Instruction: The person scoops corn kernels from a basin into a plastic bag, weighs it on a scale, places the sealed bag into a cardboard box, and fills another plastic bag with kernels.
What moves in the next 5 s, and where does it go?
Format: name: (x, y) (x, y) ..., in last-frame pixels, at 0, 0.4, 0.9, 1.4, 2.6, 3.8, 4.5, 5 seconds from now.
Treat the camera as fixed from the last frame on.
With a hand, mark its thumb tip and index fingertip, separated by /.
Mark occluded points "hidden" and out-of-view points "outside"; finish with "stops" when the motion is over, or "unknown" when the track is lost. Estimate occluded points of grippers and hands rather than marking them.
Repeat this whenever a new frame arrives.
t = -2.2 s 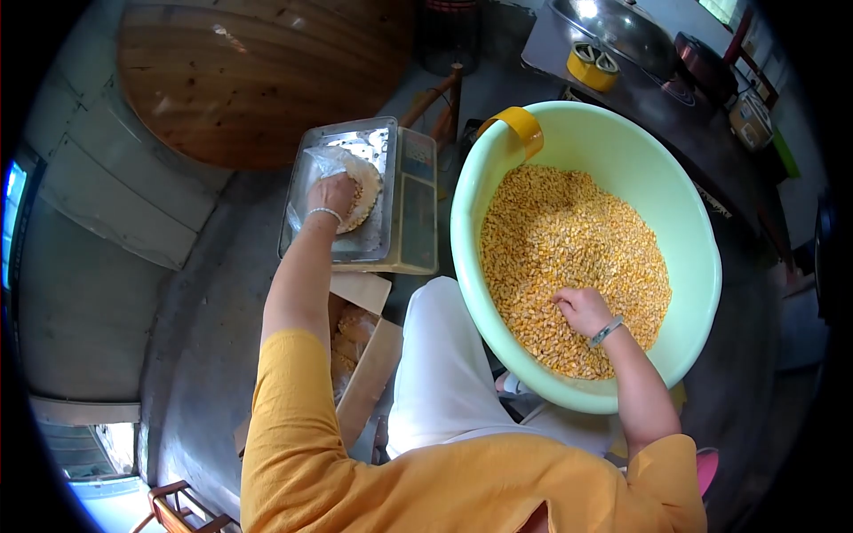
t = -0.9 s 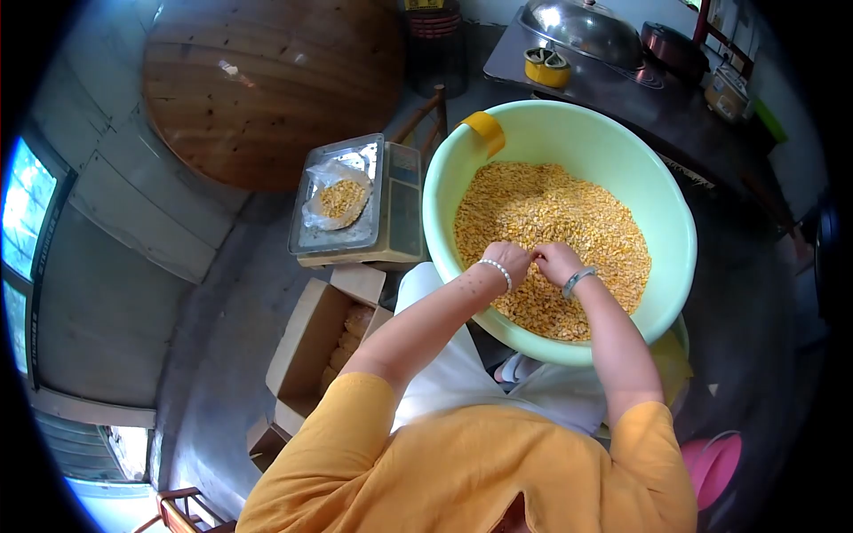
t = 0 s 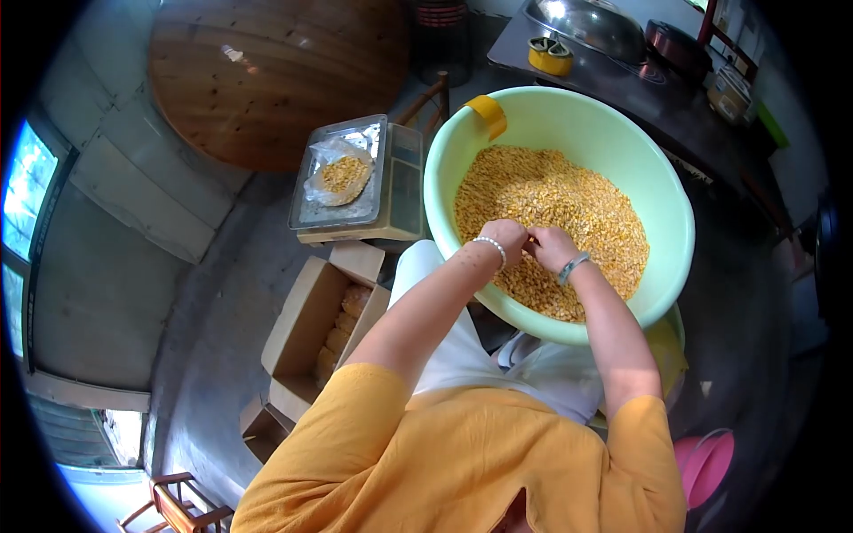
clear plastic bag of corn kernels: (340, 175) (340, 175) (340, 175) (340, 175) (340, 173) (338, 160) (336, 168) (396, 121)
left hand: (516, 250)/(517, 249) (524, 247)/(529, 242) (466, 212)/(475, 198) (384, 321)/(387, 318) (312, 187)/(320, 180) (327, 116)/(325, 118) (313, 116)/(312, 117) (388, 38)/(391, 38)
right hand: (525, 245)/(527, 239) (529, 240)/(534, 235) (543, 232)/(541, 235) (534, 251)/(527, 254) (535, 247)/(531, 248) (535, 246)/(529, 248) (533, 249)/(527, 251) (551, 216)/(544, 214)

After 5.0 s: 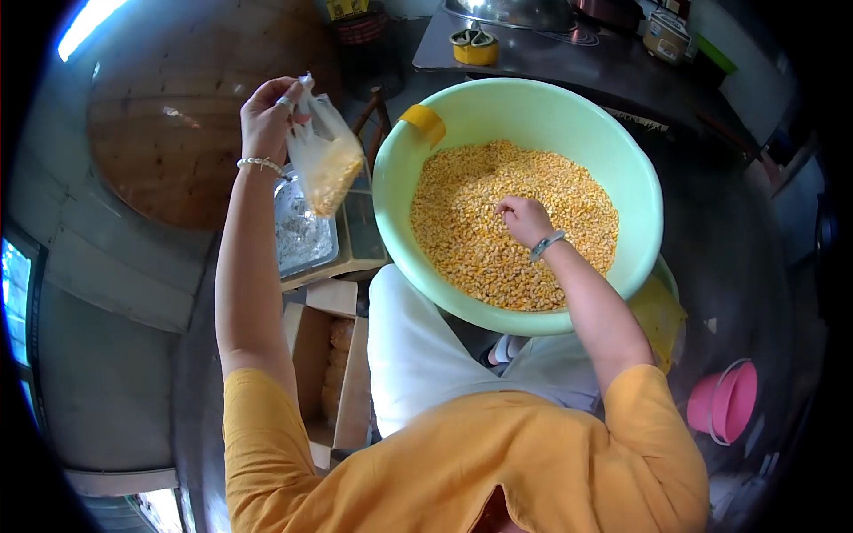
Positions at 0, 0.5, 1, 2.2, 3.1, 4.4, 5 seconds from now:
clear plastic bag of corn kernels: (327, 160) (484, 227) (482, 230) (480, 235) (484, 244) (488, 247) (483, 251)
left hand: (298, 80)/(301, 79) (485, 173)/(482, 176) (494, 179)/(494, 181) (442, 202)/(442, 206) (513, 198)/(517, 189) (485, 209)/(488, 206) (484, 228)/(496, 210)
right hand: (508, 211)/(499, 210) (512, 191)/(509, 166) (497, 213)/(485, 200) (512, 194)/(502, 202) (497, 217)/(499, 223) (494, 214)/(487, 216) (493, 218)/(489, 213)

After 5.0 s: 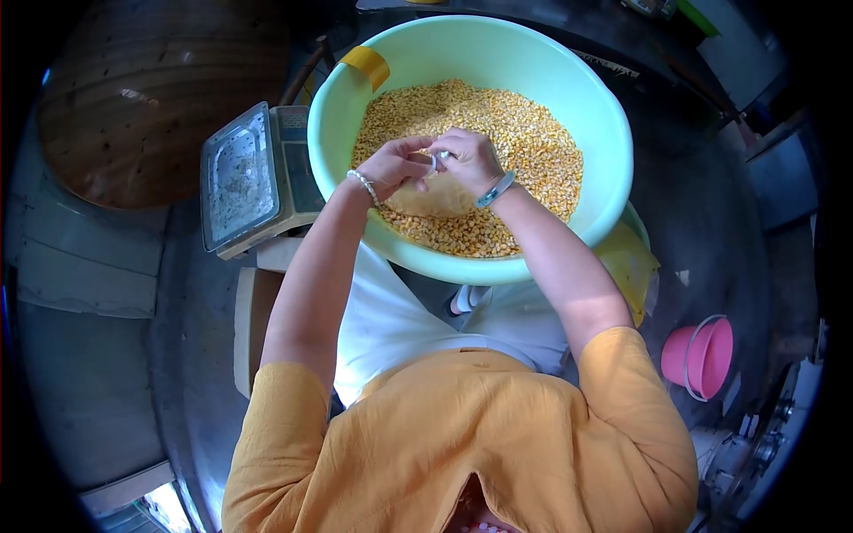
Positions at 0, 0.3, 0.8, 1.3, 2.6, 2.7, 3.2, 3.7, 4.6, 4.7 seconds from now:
clear plastic bag of corn kernels: (431, 195) (426, 198) (430, 184) (435, 188) (442, 194) (442, 196) (432, 192) (443, 195) (209, 286) (231, 310)
left hand: (428, 168)/(441, 148) (430, 164)/(439, 153) (409, 142)/(411, 139) (395, 154)/(395, 149) (435, 167)/(431, 146) (430, 172)/(429, 164) (431, 165)/(432, 154) (449, 176)/(446, 174) (193, 246)/(197, 250) (208, 275)/(211, 278)
right hand: (437, 156)/(432, 151) (436, 156)/(431, 153) (446, 134)/(448, 136) (464, 159)/(471, 167) (435, 150)/(433, 150) (436, 147)/(433, 140) (434, 148)/(433, 151) (470, 108)/(463, 116) (480, 109)/(471, 115) (477, 110)/(468, 117)

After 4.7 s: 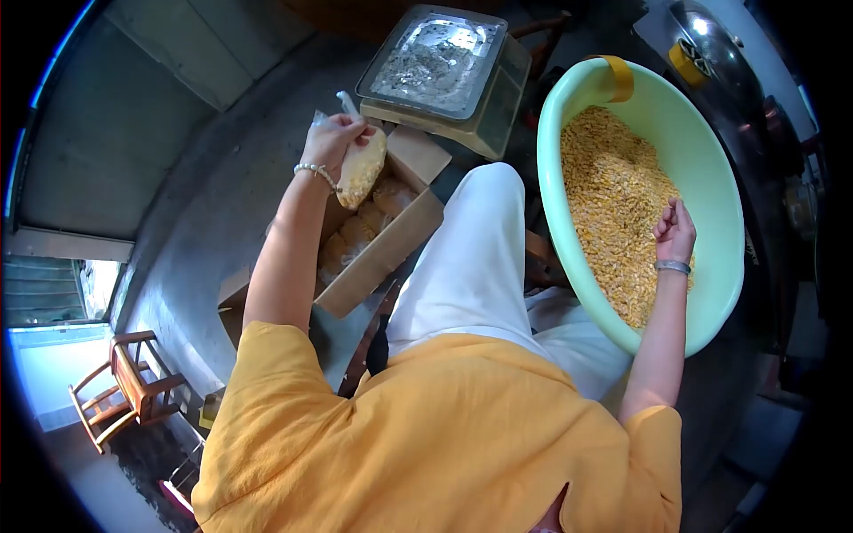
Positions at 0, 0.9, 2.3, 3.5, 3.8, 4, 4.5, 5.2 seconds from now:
clear plastic bag of corn kernels: (360, 167) (352, 235) (340, 248) stops
left hand: (365, 117)/(365, 122) (344, 229)/(344, 229) (330, 244)/(330, 244) (353, 259)/(352, 256) (353, 258)/(352, 256) (357, 259)/(353, 263) (358, 262)/(353, 258) (355, 274)/(349, 274)
right hand: (681, 202)/(671, 199) (664, 203)/(655, 203) (650, 210)/(641, 210) (644, 213)/(637, 212) (642, 215)/(634, 213) stops

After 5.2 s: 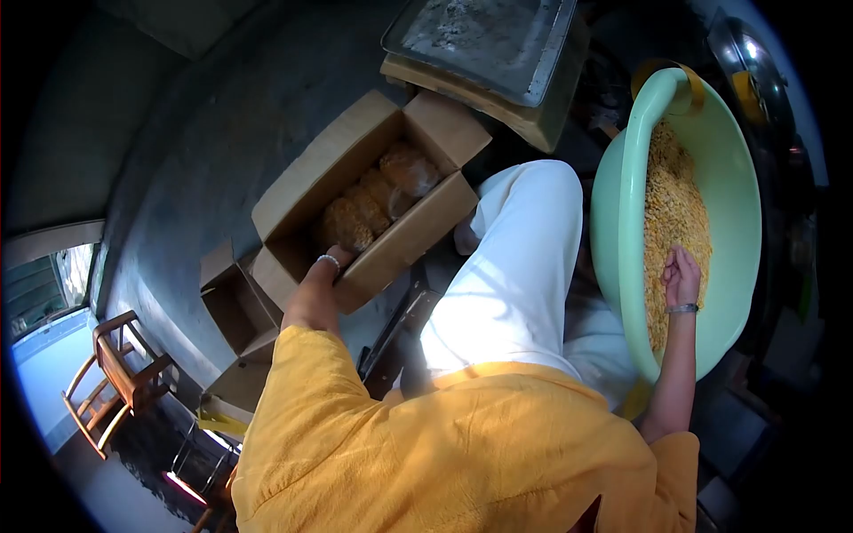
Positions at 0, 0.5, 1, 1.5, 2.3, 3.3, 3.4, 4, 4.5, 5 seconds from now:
empty clear plastic bag: hidden hidden hidden hidden hidden hidden hidden (634, 412) (711, 418) (749, 331)
yellow plastic bag: hidden hidden hidden hidden (703, 435) (650, 411) (657, 407) stops
left hand: (358, 255)/(349, 253) (368, 237)/(359, 250) (377, 234)/(371, 250) (356, 254)/(351, 254) (682, 294)/(694, 290) (653, 313)/(646, 292) (651, 309)/(646, 286) (655, 312)/(653, 286) (658, 311)/(654, 284) (735, 295)/(720, 304)
right hand: (681, 250)/(673, 245) (683, 248)/(675, 244) (671, 250)/(665, 248) (676, 247)/(669, 245) (643, 268)/(641, 264) (637, 421)/(634, 419) (615, 414)/(611, 412) (652, 416)/(649, 413) (714, 427)/(716, 422) (721, 338)/(719, 344)

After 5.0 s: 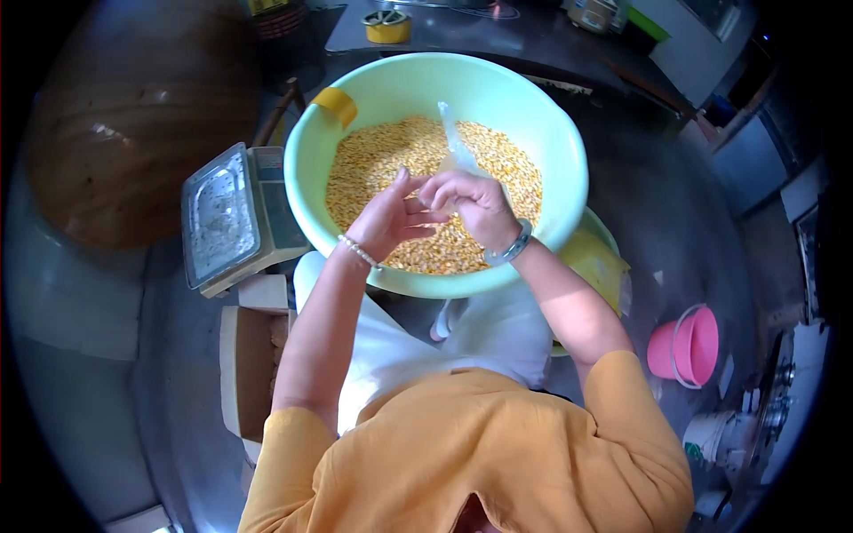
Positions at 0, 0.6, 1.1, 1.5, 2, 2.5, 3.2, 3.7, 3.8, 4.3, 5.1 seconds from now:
empty clear plastic bag: (460, 156) (390, 174) (385, 188) (393, 213) (396, 187) (414, 190) (408, 205) (393, 204) (387, 209) (390, 200) (392, 187)
left hand: (408, 170)/(436, 182) (374, 175)/(370, 176) (344, 164)/(351, 172) (392, 166)/(390, 174) (352, 177)/(352, 179) (393, 164)/(392, 156) (406, 226)/(388, 196) (358, 202)/(349, 193) (356, 203)/(352, 200) (354, 183)/(354, 180) (367, 185)/(358, 176)
right hand: (446, 199)/(438, 209) (392, 165)/(393, 160) (417, 164)/(407, 140) (398, 188)/(382, 169) (412, 167)/(409, 163) (432, 166)/(428, 171) (419, 178)/(423, 180) (407, 150)/(403, 144) (396, 184)/(387, 182) (395, 217)/(383, 219) (398, 201)/(388, 202)

